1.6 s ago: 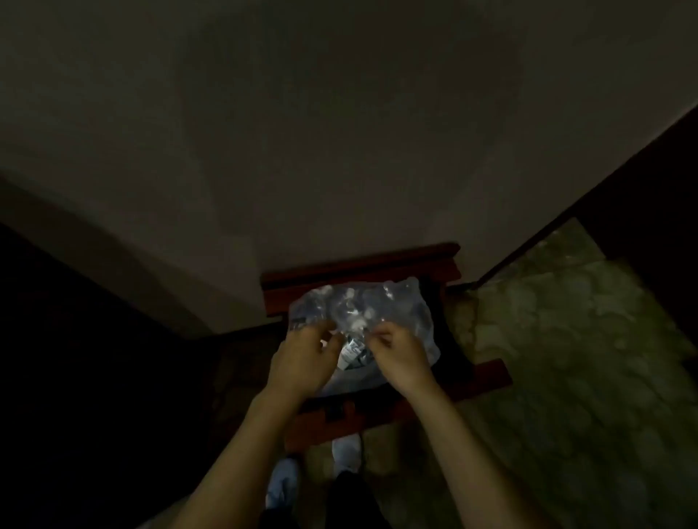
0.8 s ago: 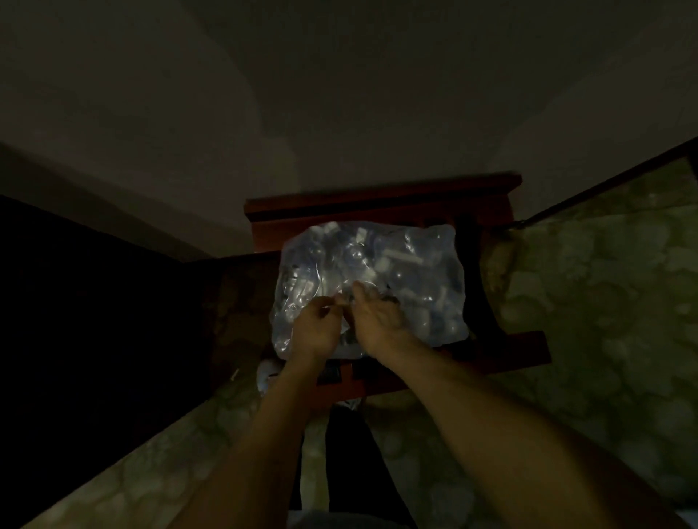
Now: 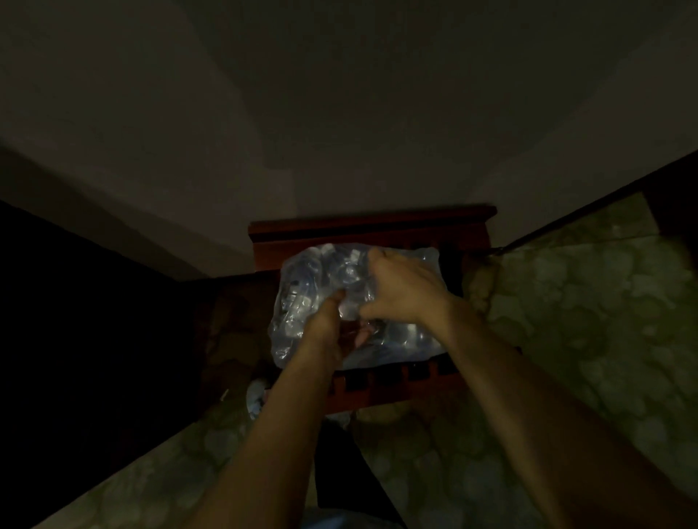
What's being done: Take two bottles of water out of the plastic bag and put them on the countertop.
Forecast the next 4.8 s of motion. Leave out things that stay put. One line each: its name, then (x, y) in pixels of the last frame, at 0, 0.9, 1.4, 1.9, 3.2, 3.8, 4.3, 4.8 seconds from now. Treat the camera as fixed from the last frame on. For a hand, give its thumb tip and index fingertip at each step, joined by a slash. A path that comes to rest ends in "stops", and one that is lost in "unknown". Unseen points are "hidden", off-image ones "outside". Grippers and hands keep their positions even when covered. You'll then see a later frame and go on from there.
clear water bottle with white cap: (358, 302) (300, 303) (305, 324) (281, 310) hidden hidden hidden hidden
left hand: (345, 290)/(354, 304) (301, 295)/(303, 300) (308, 315)/(309, 314) (287, 306)/(283, 305) unknown
right hand: (353, 311)/(368, 265) (342, 341)/(360, 310) (371, 327)/(368, 316) (323, 279)/(361, 264) unknown

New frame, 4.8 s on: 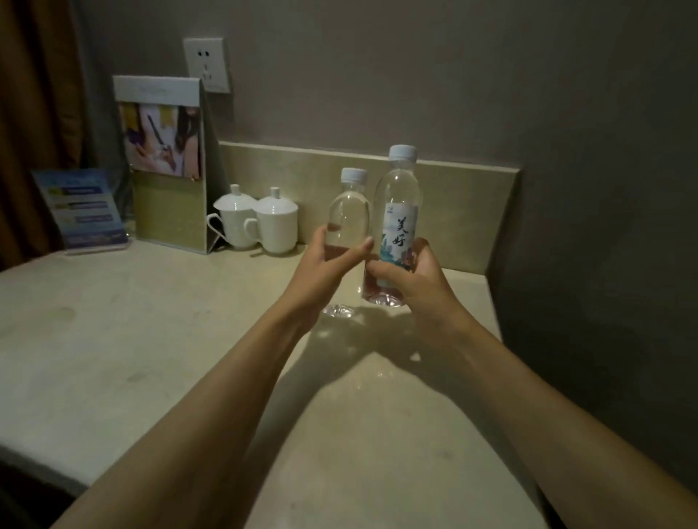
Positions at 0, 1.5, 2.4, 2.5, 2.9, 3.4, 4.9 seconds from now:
clear water bottle with white cap: (347, 243) (315, 229) (318, 227) (315, 225) (316, 219) (316, 217) (301, 204)
clear water bottle with white cap: (393, 227) (349, 233) (351, 231) (349, 229) (344, 222) (344, 219) (331, 209)
left hand: (372, 242)/(353, 228) (316, 245)/(322, 219) (315, 256)/(303, 245) (315, 256)/(300, 251) (314, 246)/(306, 250) (314, 240)/(305, 247) (316, 229)/(311, 249)
right hand: (369, 265)/(389, 245) (326, 252)/(352, 234) (328, 264)/(354, 249) (327, 261)/(357, 245) (326, 252)/(350, 243) (326, 247)/(351, 239) (331, 235)/(338, 240)

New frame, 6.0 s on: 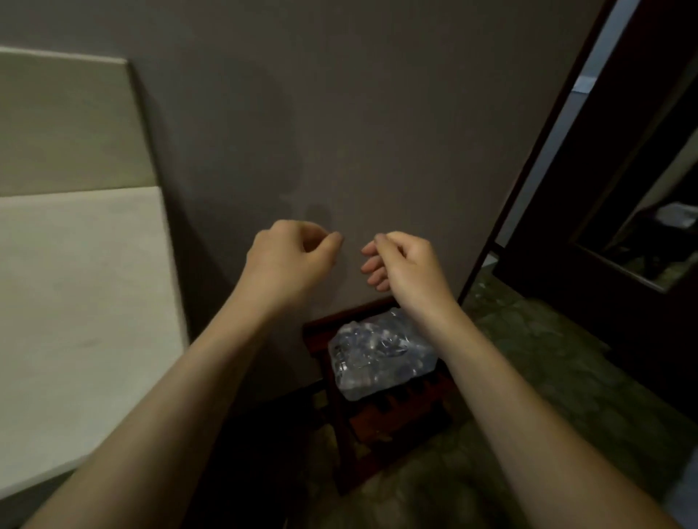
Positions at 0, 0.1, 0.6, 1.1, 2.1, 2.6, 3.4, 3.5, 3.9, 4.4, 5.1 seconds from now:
clear water bottle with white cap: hidden hidden hidden hidden hidden (389, 334) (380, 310) (375, 310) (364, 318) (364, 324) (371, 314)
left hand: (338, 227)/(338, 252) (362, 238)/(360, 259) (377, 283)/(376, 289) (378, 316)/(375, 323) (383, 336)/(383, 340) (384, 323)/(389, 340) (386, 299)/(385, 313) (380, 304)/(380, 315) (372, 311)/(370, 316) (376, 314)/(365, 322) (376, 306)/(369, 310)
right hand: (379, 232)/(364, 253) (392, 239)/(380, 258) (400, 286)/(396, 294) (398, 325)/(393, 329) (382, 347)/(386, 349) (387, 328)/(394, 335) (398, 308)/(394, 310) (393, 319)/(390, 318) (381, 342)/(380, 343) (385, 346)/(385, 351) (384, 298)/(381, 295)

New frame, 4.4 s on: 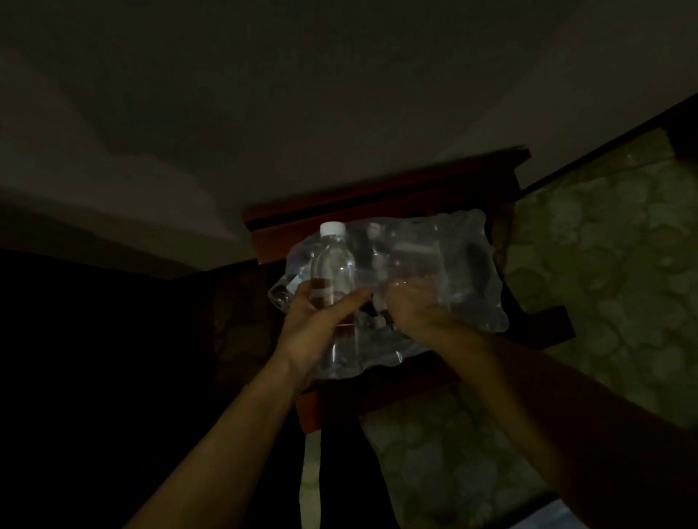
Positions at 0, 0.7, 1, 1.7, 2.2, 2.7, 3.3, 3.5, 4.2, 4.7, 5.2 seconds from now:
clear water bottle with white cap: (336, 297) (355, 300) (371, 274) hidden hidden hidden hidden hidden hidden hidden hidden
clear water bottle with white cap: hidden (410, 274) (479, 236) hidden hidden hidden hidden hidden hidden hidden hidden
left hand: (367, 292)/(348, 276) (367, 290)/(355, 270) (396, 248)/(376, 233) unknown
right hand: (389, 294)/(388, 296) (405, 257)/(401, 234) (498, 145)/(474, 139) unknown

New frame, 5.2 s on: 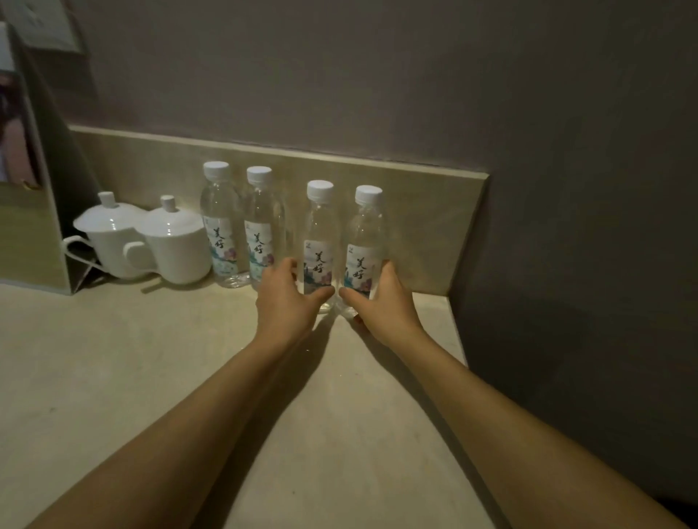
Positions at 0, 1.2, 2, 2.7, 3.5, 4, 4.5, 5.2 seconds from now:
clear water bottle with white cap: (318, 248) (306, 235) (306, 234) (304, 236) (304, 236) hidden hidden hidden
clear water bottle with white cap: (362, 252) (348, 240) (347, 240) (346, 241) (346, 241) hidden hidden hidden
left hand: (333, 287)/(308, 265) (316, 272)/(286, 267) (314, 271)/(285, 265) (315, 260)/(299, 267) outside outside outside outside
right hand: (340, 287)/(367, 266) (327, 273)/(355, 263) (327, 272)/(356, 261) (330, 278)/(360, 266) outside outside outside outside

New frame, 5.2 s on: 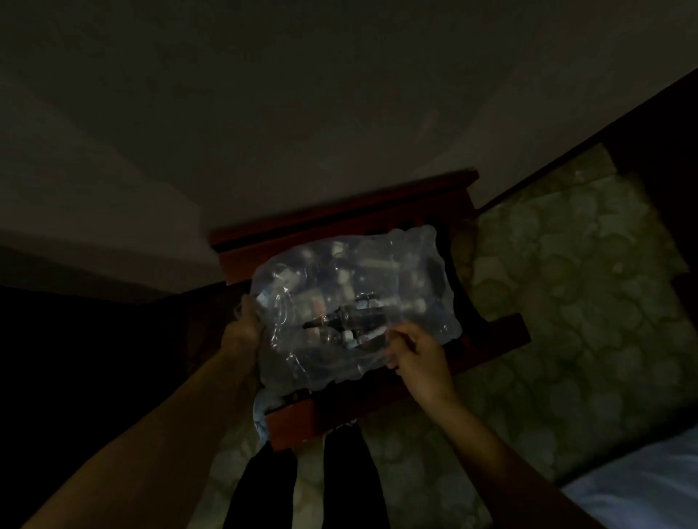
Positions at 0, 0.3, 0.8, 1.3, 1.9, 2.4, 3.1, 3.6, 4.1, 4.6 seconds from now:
clear water bottle with white cap: (262, 299) (261, 302) (209, 328) (214, 318) (226, 320) (218, 325) outside hidden hidden hidden
clear water bottle with white cap: hidden hidden hidden hidden hidden (347, 342) (213, 195) hidden hidden hidden
left hand: (250, 295)/(268, 317) (257, 291)/(266, 311) (208, 320)/(175, 326) (228, 317)/(188, 305) (248, 325)/(209, 311) (245, 328)/(199, 312) outside unknown
right hand: (390, 333)/(384, 337) (372, 336)/(365, 336) (356, 315)/(349, 324) (346, 355)/(340, 346) (338, 346)/(330, 331) (350, 367)/(351, 324) (278, 146)/(315, 191) unknown

